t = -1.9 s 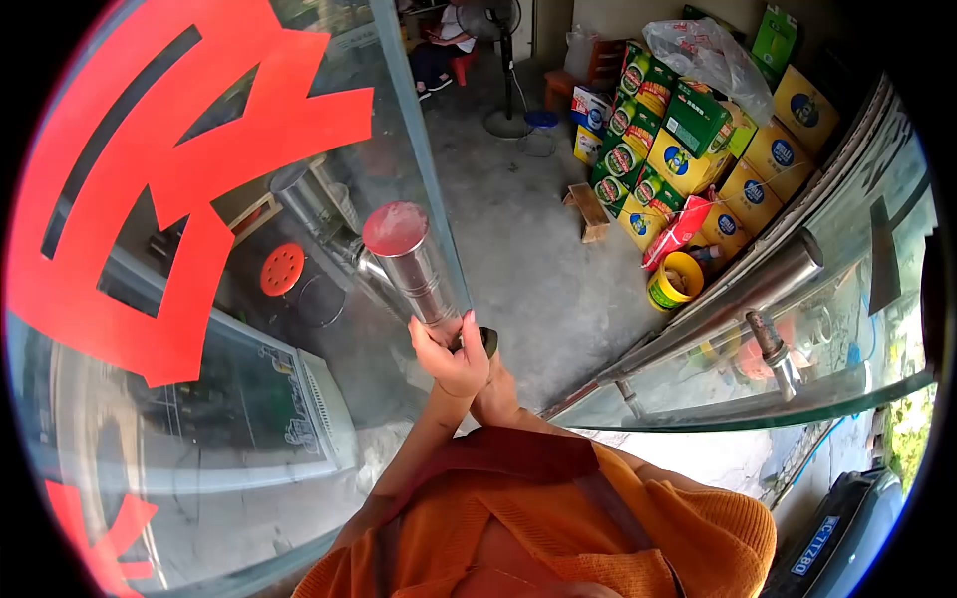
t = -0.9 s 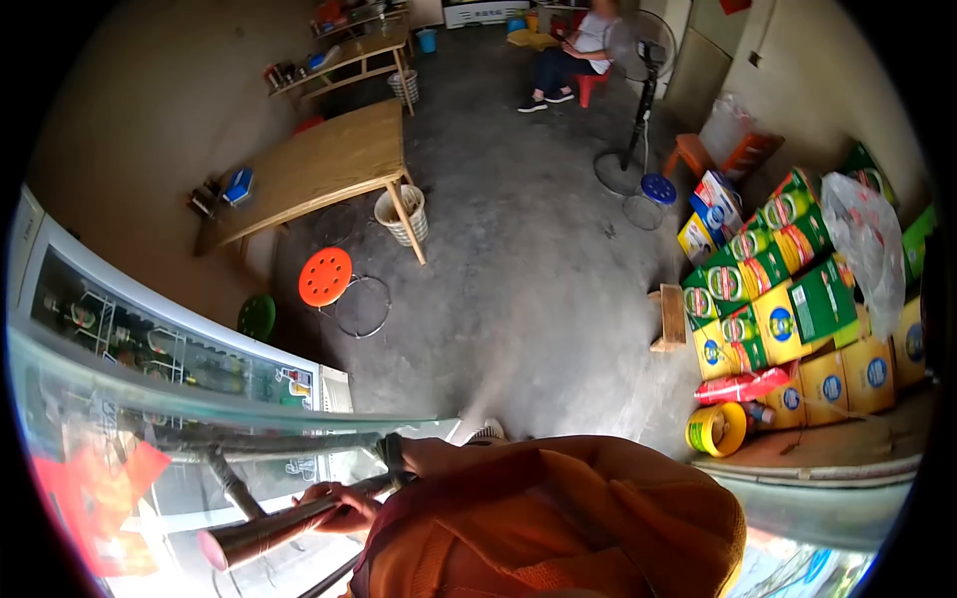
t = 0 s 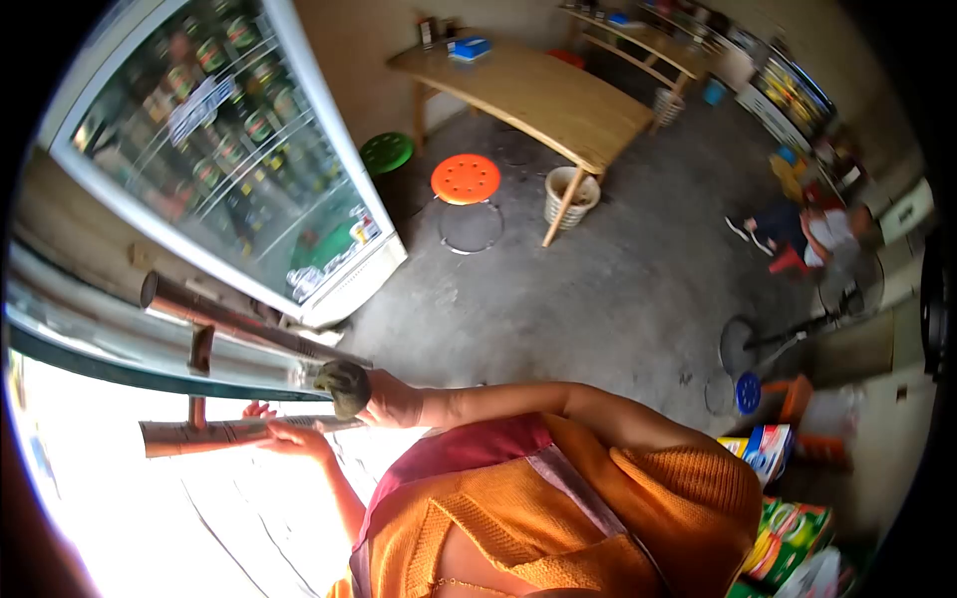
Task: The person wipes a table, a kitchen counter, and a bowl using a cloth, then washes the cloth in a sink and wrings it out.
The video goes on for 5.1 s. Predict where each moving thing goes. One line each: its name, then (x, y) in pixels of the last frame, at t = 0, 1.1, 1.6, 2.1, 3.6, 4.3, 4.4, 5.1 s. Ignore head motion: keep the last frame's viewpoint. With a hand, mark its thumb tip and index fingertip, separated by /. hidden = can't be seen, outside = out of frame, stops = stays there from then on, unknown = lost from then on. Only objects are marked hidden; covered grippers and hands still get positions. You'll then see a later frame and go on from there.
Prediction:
olive green cloth: (342, 387) (412, 387) (589, 284) (612, 223) (588, 129) (583, 124) (579, 127) (534, 112)
glass door with red lettering and steel handle: (157, 434) (226, 372) stops
left hand: (269, 429)/(250, 423) (382, 385)/(410, 370) (564, 271)/(564, 290) (578, 190)/(577, 190) (577, 149)/(572, 143) (603, 143)/(584, 129) (600, 142)/(578, 129) (558, 125)/(534, 115)
right hand: (345, 405)/(325, 395) (446, 340)/(411, 366) (615, 281)/(603, 285) (648, 203)/(644, 208) (588, 105)/(589, 106) (600, 132)/(587, 120) (591, 137)/(577, 124) (549, 119)/(535, 109)

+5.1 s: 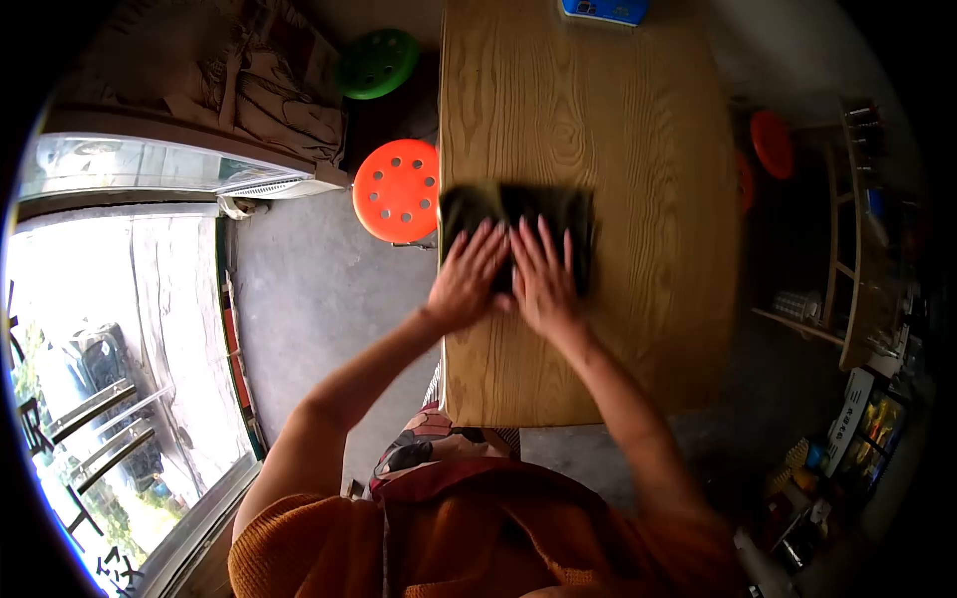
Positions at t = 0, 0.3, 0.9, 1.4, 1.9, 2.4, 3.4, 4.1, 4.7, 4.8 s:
olive green cloth: (516, 232) (531, 364) (548, 61) (486, 234) (699, 277) (631, 362) (666, 252) (633, 91) (689, 122) (684, 96)
left hand: (513, 300)/(507, 237) (505, 409)/(525, 359) (513, 330)/(502, 278) (478, 311)/(467, 283) (462, 288)/(440, 274) (601, 376)/(615, 340) (667, 301)/(660, 261) (628, 102)/(612, 69) (695, 158)/(684, 121) (690, 122)/(679, 88)
right hand: (519, 272)/(517, 231) (526, 395)/(537, 360) (500, 46)/(557, 31) (471, 277)/(460, 244) (680, 277)/(701, 265) (601, 384)/(616, 354) (668, 287)/(678, 248) (639, 98)/(639, 62) (710, 117)/(706, 116) (700, 85)/(697, 85)

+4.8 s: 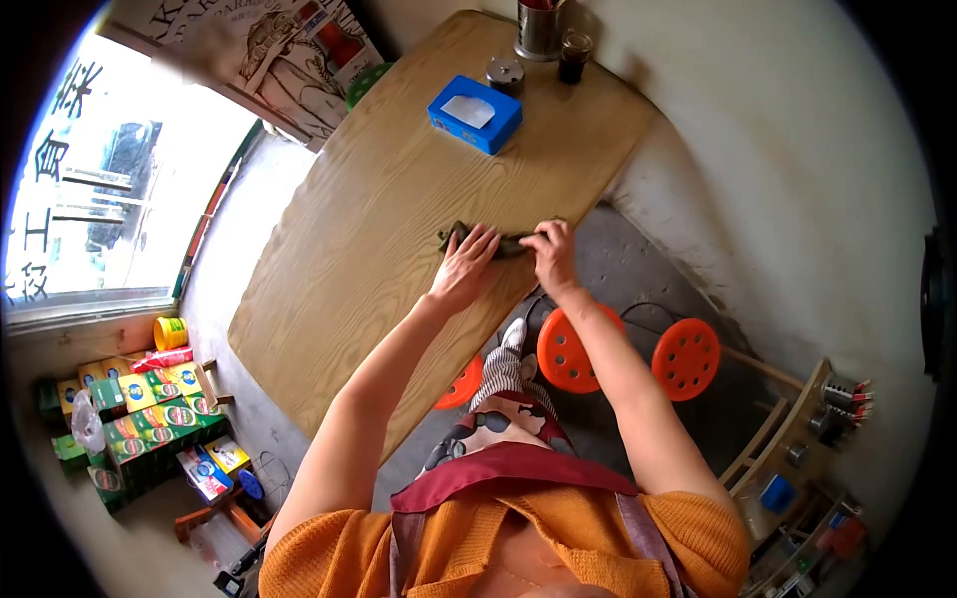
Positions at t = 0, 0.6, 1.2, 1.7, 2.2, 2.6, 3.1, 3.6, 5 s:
olive green cloth: (498, 242) (612, 100) (439, 321) (562, 544) (566, 576) outside outside outside outside
left hand: (489, 269)/(497, 232) (616, 112)/(619, 88) (443, 343)/(455, 318) (571, 533)/(583, 525) (588, 567)/(591, 574) outside/(619, 597) outside outside outside
right hand: (536, 241)/(527, 239) (640, 104)/(634, 92) (478, 336)/(471, 325) (567, 550)/(567, 541) (558, 585)/(558, 579) outside outside outside outside/(692, 594)

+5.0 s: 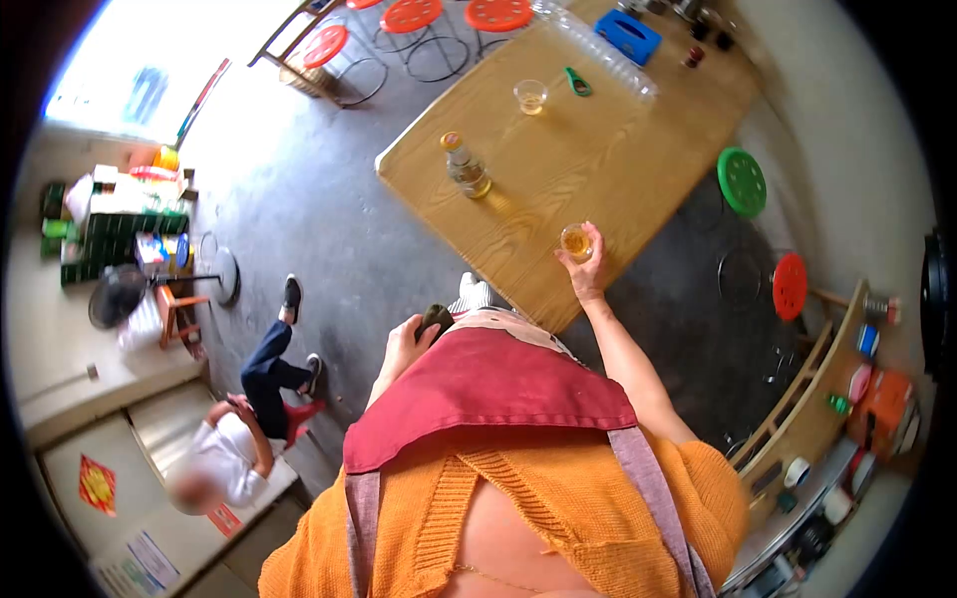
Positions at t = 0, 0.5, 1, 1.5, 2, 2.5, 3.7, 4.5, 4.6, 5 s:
clear plastic cup: (576, 241) (567, 242) (467, 277) (208, 548) outside hidden hidden hidden hidden hidden
left hand: (436, 321)/(423, 322) (433, 320)/(426, 317) (437, 310)/(431, 305) stops
right hand: (554, 248)/(585, 221) (547, 244)/(571, 217) (476, 291)/(483, 221) (363, 557)/(240, 449) outside/(214, 573) outside unknown

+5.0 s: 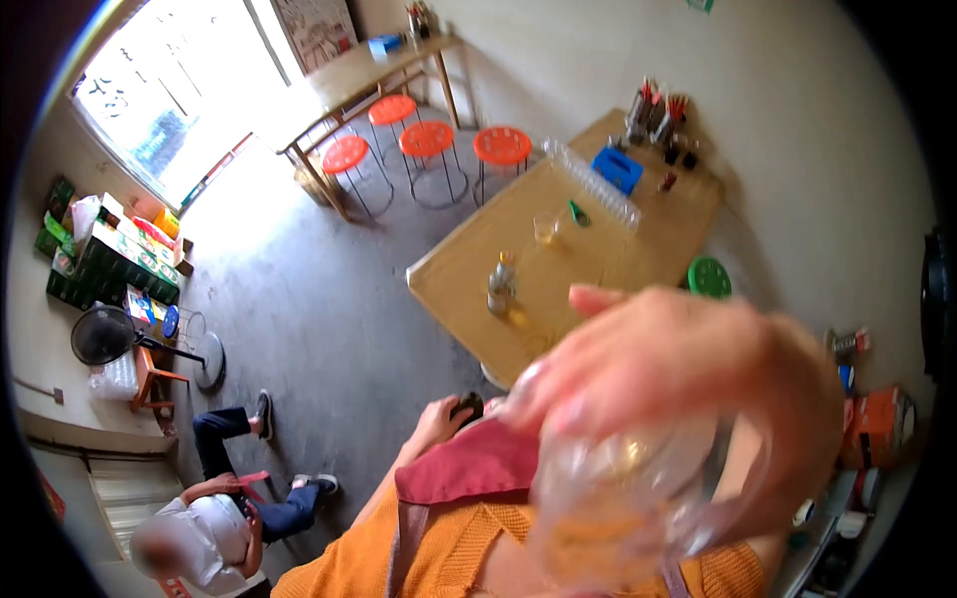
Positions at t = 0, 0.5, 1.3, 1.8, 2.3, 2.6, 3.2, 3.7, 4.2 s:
olive green cloth: (467, 407) (468, 432) (458, 580) outside outside outside outside outside outside
clear plastic cup: (621, 501) (599, 319) (589, 389) hidden hidden hidden hidden hidden hidden
left hand: (470, 406)/(457, 404) (468, 428)/(458, 429) (448, 587)/(445, 583) outside outside outside outside outside outside
right hand: (594, 491)/(591, 365) (587, 332)/(605, 308) (503, 481)/(494, 469) outside outside outside (144, 568)/(124, 557) outside outside

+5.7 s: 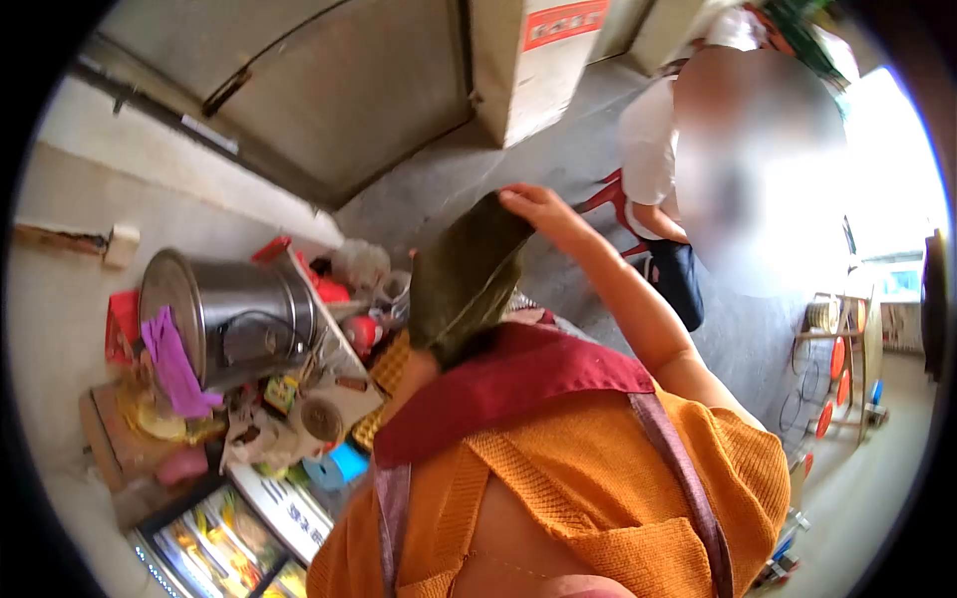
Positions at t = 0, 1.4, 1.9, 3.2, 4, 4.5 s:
olive green cloth: (467, 277) (240, 111) (247, 110) (197, 128) (199, 133) (182, 172)
metal door with frosted glass panel: (284, 67) (226, 1) outside (170, 16) stops
left hand: (406, 245)/(441, 246) (220, 111)/(237, 94) (233, 107)/(242, 96) (194, 108)/(181, 119) (195, 136)/(184, 148) (179, 177)/(166, 190)
right hand: (502, 191)/(497, 200) (295, 47)/(293, 55) (294, 25)/(291, 32) (216, 55)/(218, 56) (212, 86)/(210, 93) (209, 85)/(207, 91)

